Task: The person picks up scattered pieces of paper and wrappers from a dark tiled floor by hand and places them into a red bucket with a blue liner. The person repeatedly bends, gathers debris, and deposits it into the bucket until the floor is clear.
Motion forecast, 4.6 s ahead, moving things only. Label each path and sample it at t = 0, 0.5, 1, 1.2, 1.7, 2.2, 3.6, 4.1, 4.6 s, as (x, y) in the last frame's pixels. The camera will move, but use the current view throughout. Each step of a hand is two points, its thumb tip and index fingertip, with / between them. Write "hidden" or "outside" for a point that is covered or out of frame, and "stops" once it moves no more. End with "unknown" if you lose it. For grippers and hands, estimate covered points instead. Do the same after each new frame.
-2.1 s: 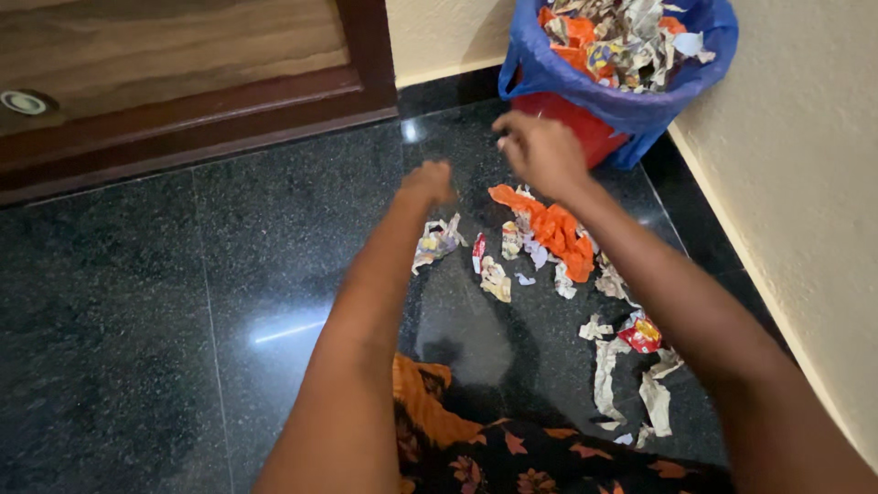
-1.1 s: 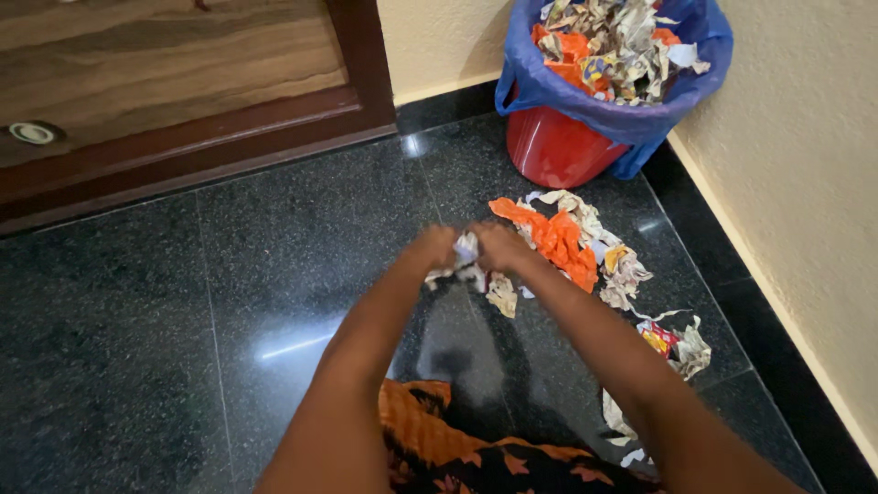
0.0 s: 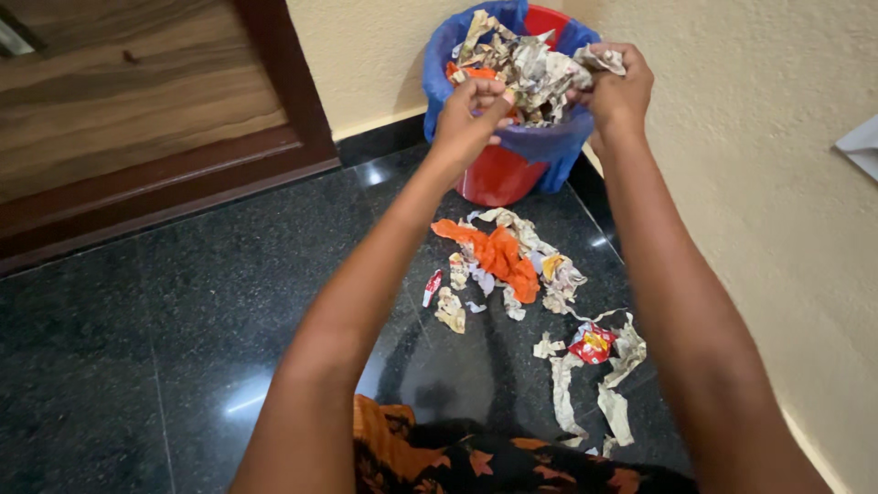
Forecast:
crumpled newspaper piece with purple print: (551, 74) (513, 17) (478, 63) (465, 57) (492, 64) hidden hidden hidden hidden
bunch of paper scraps with small red-white wrapper: (447, 302) (447, 302) (447, 302) (447, 302) (447, 302) (447, 302) (452, 269) (495, 134) (537, 86)
left hand: (508, 97)/(502, 89) (512, 110)/(506, 99) (460, 107)/(450, 90) (461, 133)/(458, 91) (458, 161)/(465, 107) (419, 247)/(417, 211) (435, 259)/(432, 253) (486, 131)/(484, 118) (524, 73)/(536, 75)
right hand: (593, 72)/(591, 51) (530, 55)/(585, 8) (517, 75)/(528, 45) (466, 96)/(464, 66) (481, 109)/(504, 129) (470, 205)/(473, 188) (455, 270)/(450, 268) (501, 127)/(502, 114) (534, 71)/(539, 57)

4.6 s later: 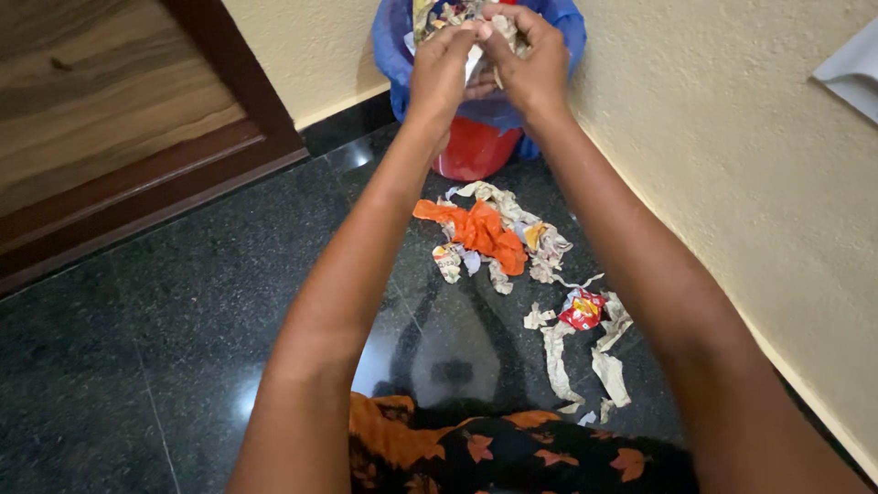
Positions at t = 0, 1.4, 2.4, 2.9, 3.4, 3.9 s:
bunch of paper scraps with small red-white wrapper: (487, 48) (518, 57) (512, 55) (500, 35) (504, 71) (504, 71)
left hand: (474, 36)/(488, 36) (488, 85)/(474, 63) (487, 89)/(474, 64) (484, 97)/(476, 66) (480, 92)/(473, 63) (513, 159)/(509, 136)
right hand: (483, 32)/(487, 16) (524, 42)/(529, 29) (533, 26)/(537, 14) (475, 61)/(483, 88) (512, 41)/(510, 40) (595, 68)/(597, 67)

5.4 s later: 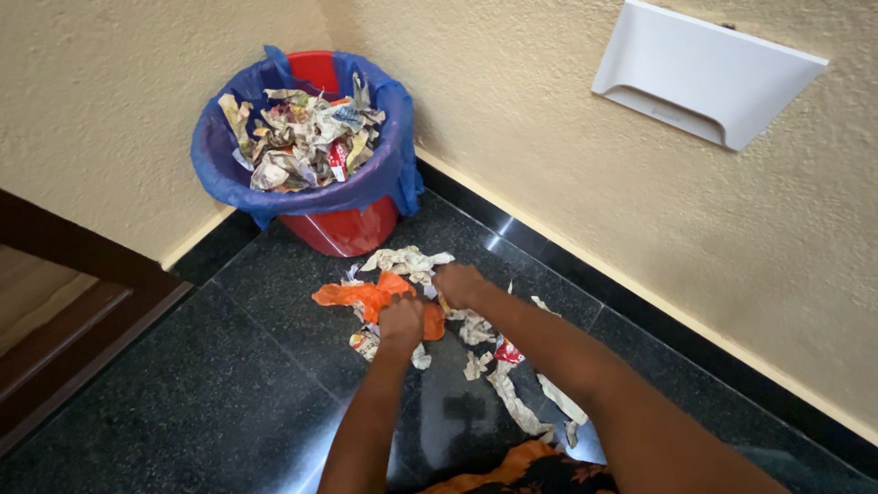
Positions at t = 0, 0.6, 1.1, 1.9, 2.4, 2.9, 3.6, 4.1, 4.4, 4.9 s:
crumpled orange plastic bag: (383, 298) (394, 249) (342, 185) (300, 144) (270, 124) (294, 145) (300, 145) (271, 156) (288, 151) (296, 167)
crumpled newspaper piece with yellow patch: (451, 301) (436, 216) (391, 207) (335, 194) (338, 144) (342, 121) (353, 132) stops
left hand: (416, 311)/(413, 305) (374, 222)/(368, 217) (306, 159)/(306, 154) (308, 155)/(277, 133) (274, 169)/(252, 140) (287, 184)/(274, 161) (290, 187)/(277, 160) (292, 178)/(247, 158) (309, 175)/(275, 142) (318, 191)/(285, 161)
right hand: (446, 294)/(442, 287) (424, 188)/(423, 185) (358, 170)/(349, 151) (322, 149)/(293, 112) (348, 121)/(350, 100) (338, 151)/(342, 145) (342, 142)/(334, 122) (295, 193)/(269, 146) (322, 168)/(302, 132) (325, 171)/(315, 162)

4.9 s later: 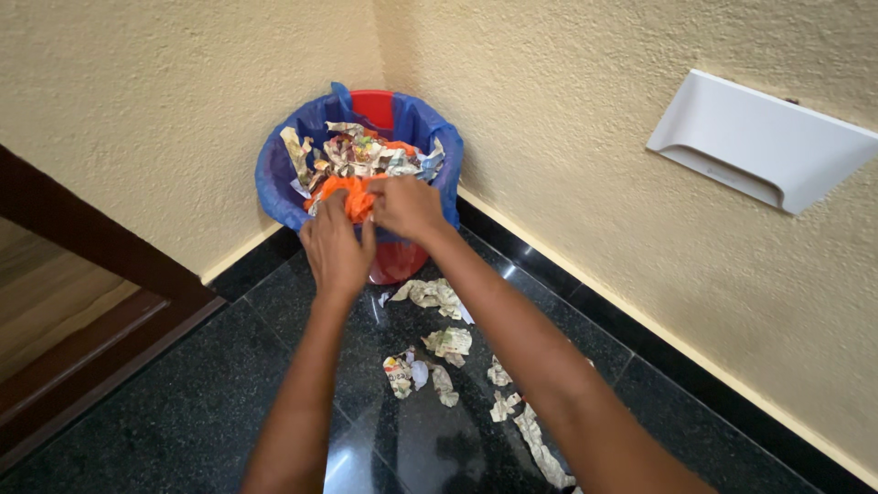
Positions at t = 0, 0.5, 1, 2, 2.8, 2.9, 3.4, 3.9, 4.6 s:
red and yellow snack wrapper: (540, 392) (540, 392) (540, 392) (540, 392) (540, 392) (540, 392) (550, 394) (523, 351) (477, 342)
small bunch of crumpled newspaper scraps: (502, 387) (502, 387) (502, 387) (502, 387) (502, 387) (502, 387) (501, 379) (479, 325) (399, 214)
long twisted newspaper strip: (539, 449) (539, 449) (539, 449) (539, 449) (539, 449) (539, 449) (539, 449) (524, 400) (531, 400)
left hand: (369, 221)/(342, 191) (361, 220)/(353, 199) (362, 220)/(356, 208) (391, 235)/(370, 209) (504, 383)/(493, 340) (503, 385)/(495, 347) (481, 376)/(485, 364) (461, 330)/(462, 316) (386, 223)/(384, 218)
right hand: (377, 203)/(368, 194) (362, 207)/(377, 218) (366, 205)/(373, 202) (415, 178)/(416, 172) (520, 363)/(496, 317) (522, 370)/(496, 326) (527, 372)/(508, 349) (501, 328)/(495, 316) (410, 227)/(410, 186)

